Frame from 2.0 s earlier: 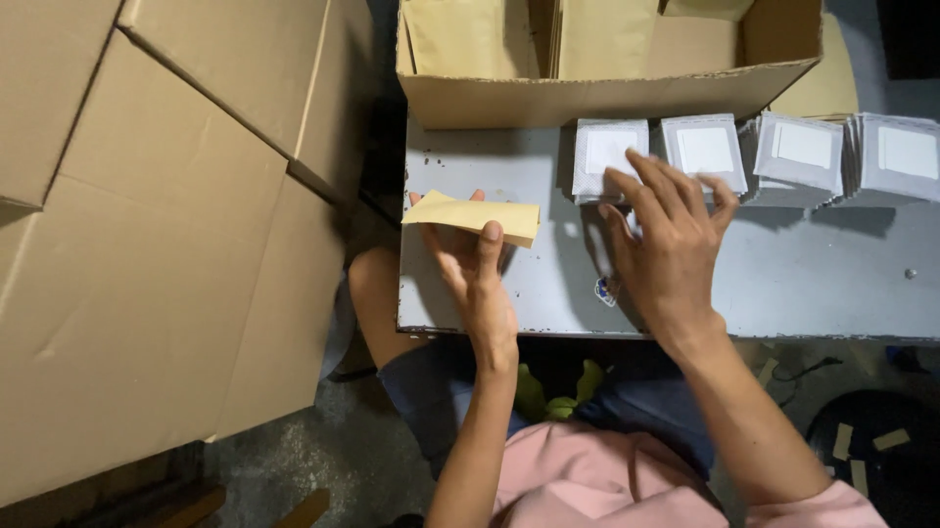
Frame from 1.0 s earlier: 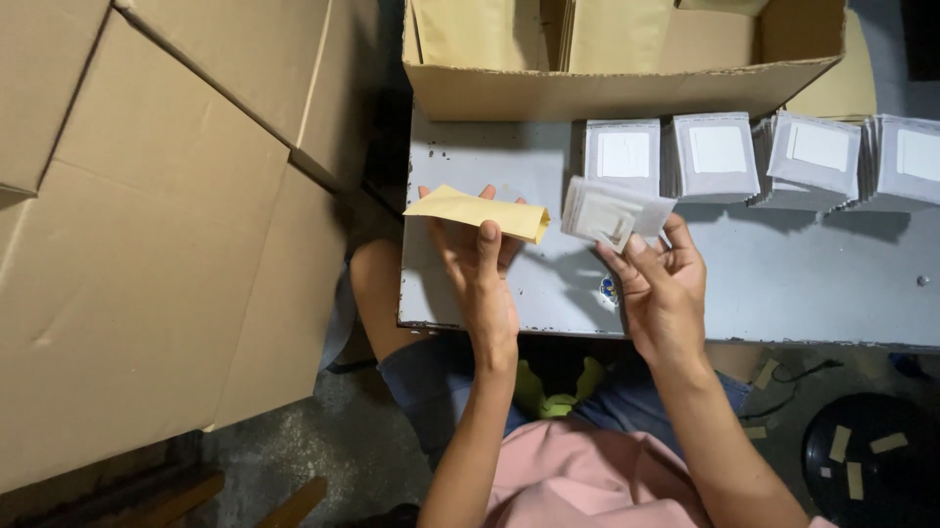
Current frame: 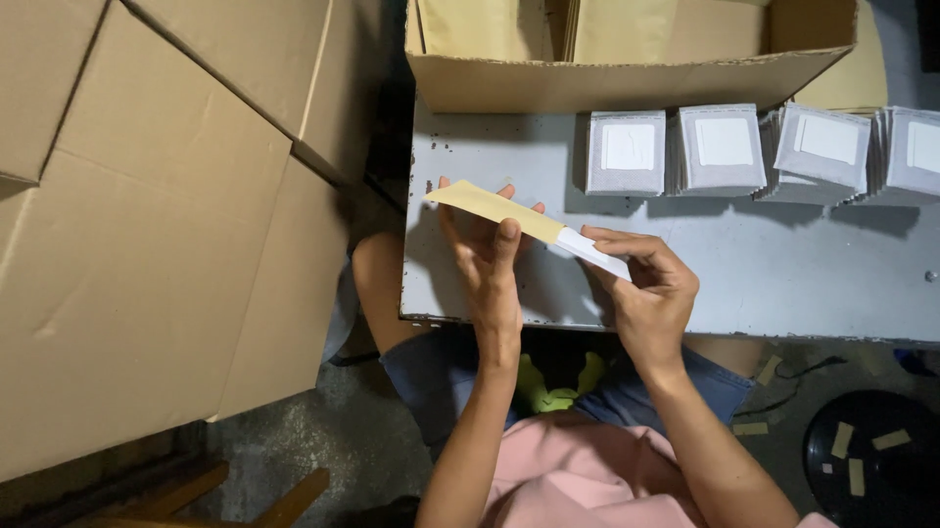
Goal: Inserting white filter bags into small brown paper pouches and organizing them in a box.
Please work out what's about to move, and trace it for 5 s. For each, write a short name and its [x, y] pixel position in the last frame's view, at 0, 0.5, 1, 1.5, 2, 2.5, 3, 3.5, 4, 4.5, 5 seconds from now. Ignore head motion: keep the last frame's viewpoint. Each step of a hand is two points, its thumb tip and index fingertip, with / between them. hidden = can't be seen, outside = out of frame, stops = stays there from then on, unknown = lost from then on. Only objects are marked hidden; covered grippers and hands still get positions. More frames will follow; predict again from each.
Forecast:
small brown paper pouch: [496, 210] [518, 216] [525, 218] [544, 228] [647, 213] [580, 250] [561, 237] [655, 256] [745, 226] [792, 151] outside
left hand: [514, 221]/[445, 187] [550, 234]/[460, 189] [556, 239]/[466, 189] [561, 251]/[490, 185] [583, 253]/[585, 250] [551, 243]/[557, 260] [522, 239]/[536, 261] [627, 303]/[615, 287] [656, 289]/[649, 253] [816, 109]/[803, 117] outside
right hand: [579, 260]/[595, 251] [582, 258]/[593, 246] [586, 267]/[589, 251] [581, 270]/[583, 255] [690, 238]/[763, 224] [624, 255]/[652, 196] [607, 276]/[609, 244] [707, 228]/[702, 235] [839, 194]/[820, 209] [938, 102]/outside outside

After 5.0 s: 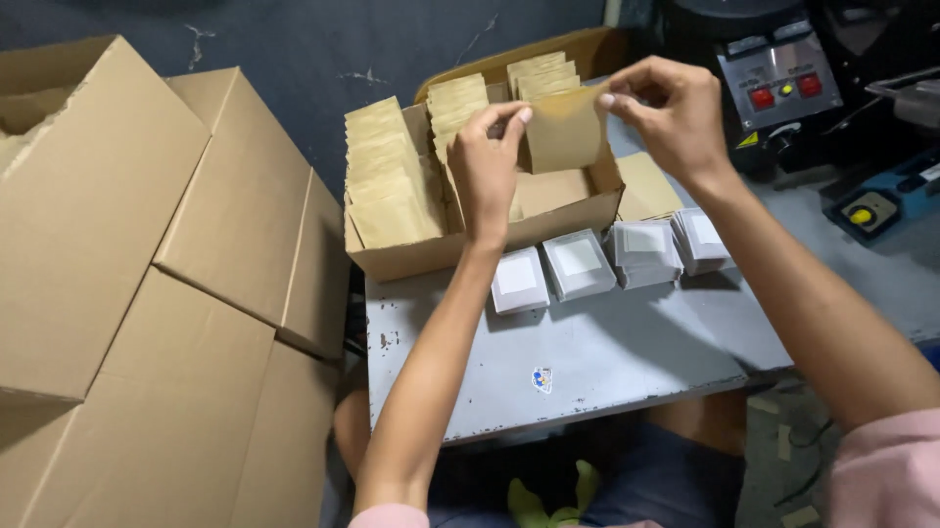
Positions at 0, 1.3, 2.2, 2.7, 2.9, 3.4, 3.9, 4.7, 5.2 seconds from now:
small brown paper pouch: [645, 188] [645, 188] [647, 172] [595, 228] [545, 293] [540, 337] [533, 344] [557, 366] [521, 327]
left hand: [526, 116]/[527, 108] [535, 140]/[535, 113] [507, 220]/[492, 191] [541, 280]/[525, 257] [510, 304]/[513, 309] [512, 350]/[500, 351] [513, 353]/[509, 350] [506, 355]/[500, 320] [484, 342]/[453, 313]
right hand: [598, 98]/[605, 93] [613, 112]/[613, 102] [656, 153]/[666, 146] [613, 248]/[631, 229] [570, 292]/[574, 286] [561, 327]/[567, 320] [538, 346]/[539, 333] [554, 358]/[560, 351] [564, 322]/[570, 318]

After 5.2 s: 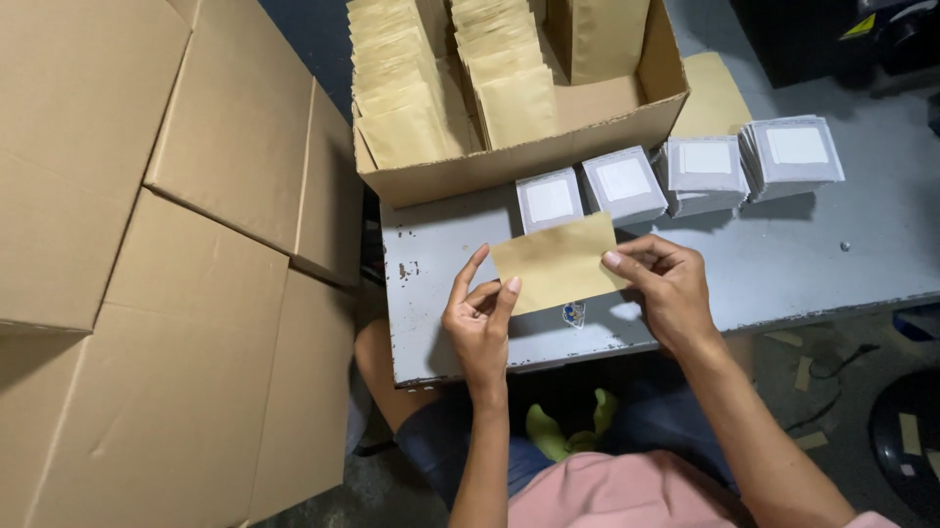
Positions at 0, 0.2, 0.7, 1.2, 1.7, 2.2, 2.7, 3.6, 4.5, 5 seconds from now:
small brown paper pouch: [557, 263] [558, 263] [550, 266] [581, 257] [544, 265] [538, 273] [542, 274] [544, 281] [547, 291] [507, 292]
left hand: [517, 280]/[482, 246] [517, 281]/[487, 251] [529, 287]/[528, 296] [552, 297]/[544, 298] [494, 283]/[495, 282] [487, 278]/[490, 278] [490, 278]/[493, 278] [486, 283]/[489, 282] [491, 284]/[494, 285] [492, 319]/[445, 262]
right hand: [607, 258]/[613, 253] [610, 257]/[613, 253] [581, 303]/[588, 269] [580, 299]/[583, 263] [588, 275]/[587, 267] [595, 281]/[605, 247] [590, 287]/[598, 252] [589, 288]/[582, 281] [599, 277]/[583, 284] [544, 344]/[533, 300]

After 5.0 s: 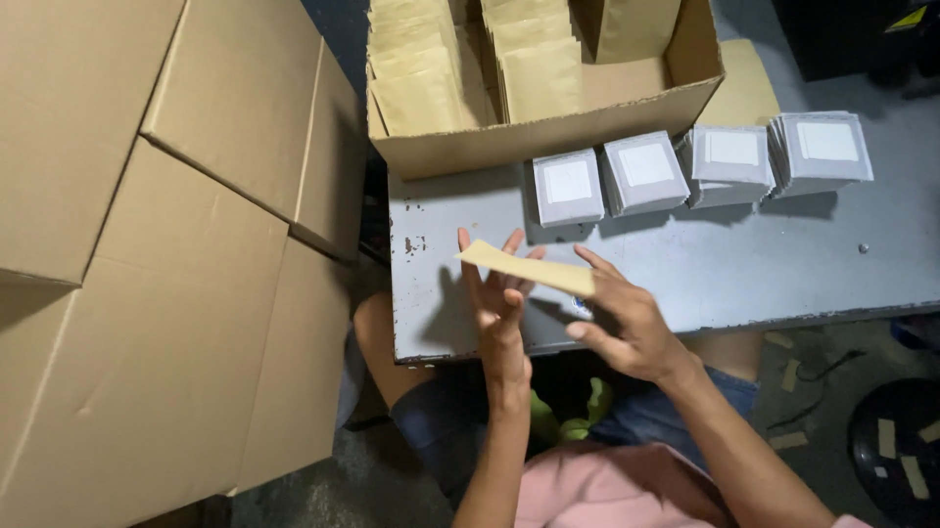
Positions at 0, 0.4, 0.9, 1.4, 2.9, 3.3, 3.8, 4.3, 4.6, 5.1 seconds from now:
small brown paper pouch: [529, 268] [498, 253] [463, 250] [463, 251] [518, 257] [537, 261] [579, 251] [634, 247] [656, 223] outside
white filter bag: [567, 183] [567, 183] [563, 182] [592, 183] [587, 271] hidden hidden hidden hidden hidden
left hand: [514, 294]/[461, 235] [514, 246]/[449, 219] [456, 244]/[414, 232] [462, 246]/[415, 234] [525, 248]/[468, 240] [550, 248]/[481, 237] [537, 271]/[540, 279] [582, 287]/[596, 312] [607, 236]/[597, 216] outside
right hand: [562, 325]/[553, 279] [532, 315]/[524, 271] [558, 215]/[537, 190] [614, 191]/[603, 173] [580, 278]/[592, 268] [589, 284]/[570, 272] [620, 264]/[653, 234] [664, 219]/[645, 216] [669, 201]/[665, 201] outside

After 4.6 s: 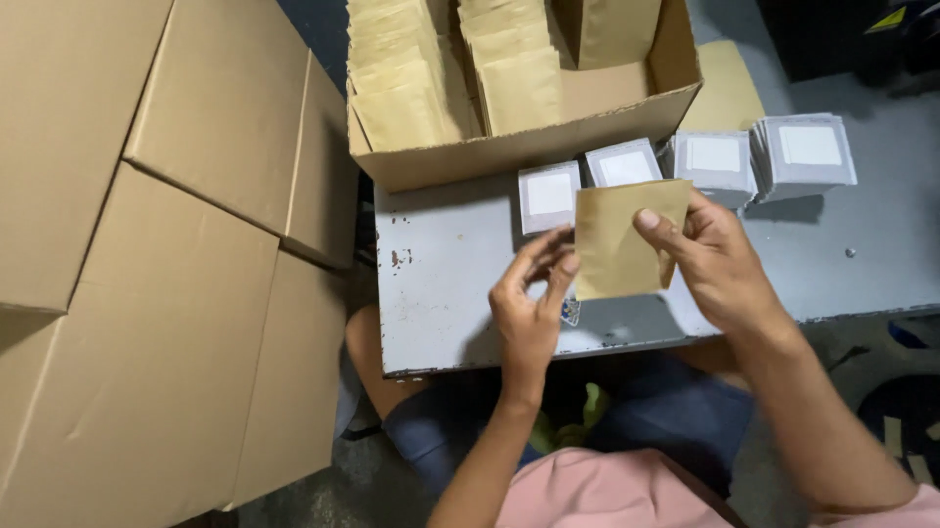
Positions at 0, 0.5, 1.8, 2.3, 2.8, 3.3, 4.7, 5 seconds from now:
small brown paper pouch: [629, 239] [646, 15] [621, 10] [618, 29] stops
small brown paper pouch: [723, 88] [723, 88] [723, 88] [724, 86] [734, 44] [673, 131] [547, 265] [546, 266]
left hand: [577, 255]/[570, 233] [607, 15]/outside [580, 26]/[597, 16] [583, 71]/[558, 21] [518, 210]/[500, 175] [524, 246]/[505, 213] [518, 279]/[514, 277] [520, 279]/[515, 274]
right hand: [642, 217]/[639, 215] outside outside [702, 88]/[760, 37] outside [684, 185]/[726, 153] [585, 283]/[597, 252] [580, 287]/[593, 245]

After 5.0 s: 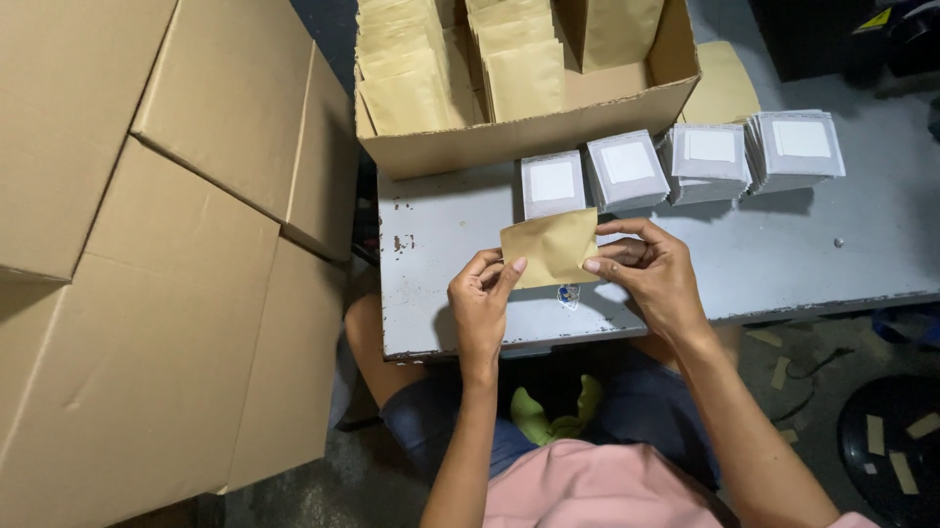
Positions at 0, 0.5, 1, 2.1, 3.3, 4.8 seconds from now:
small brown paper pouch: [549, 248] [557, 252] [561, 258] [540, 263] [440, 249] [480, 253]
white filter bag: [551, 182] [551, 182] [551, 182] [551, 182] [548, 183] [560, 265]
left hand: [525, 258]/[520, 254] [513, 259]/[518, 255] [514, 261]/[522, 257] [550, 276]/[486, 227] [419, 247]/[397, 232] [473, 250]/[441, 221]
right hand: [583, 267]/[596, 227] [590, 253]/[593, 247] [594, 258]/[581, 255] [571, 303]/[556, 274] [547, 218]/[526, 198] [557, 272]/[559, 260]

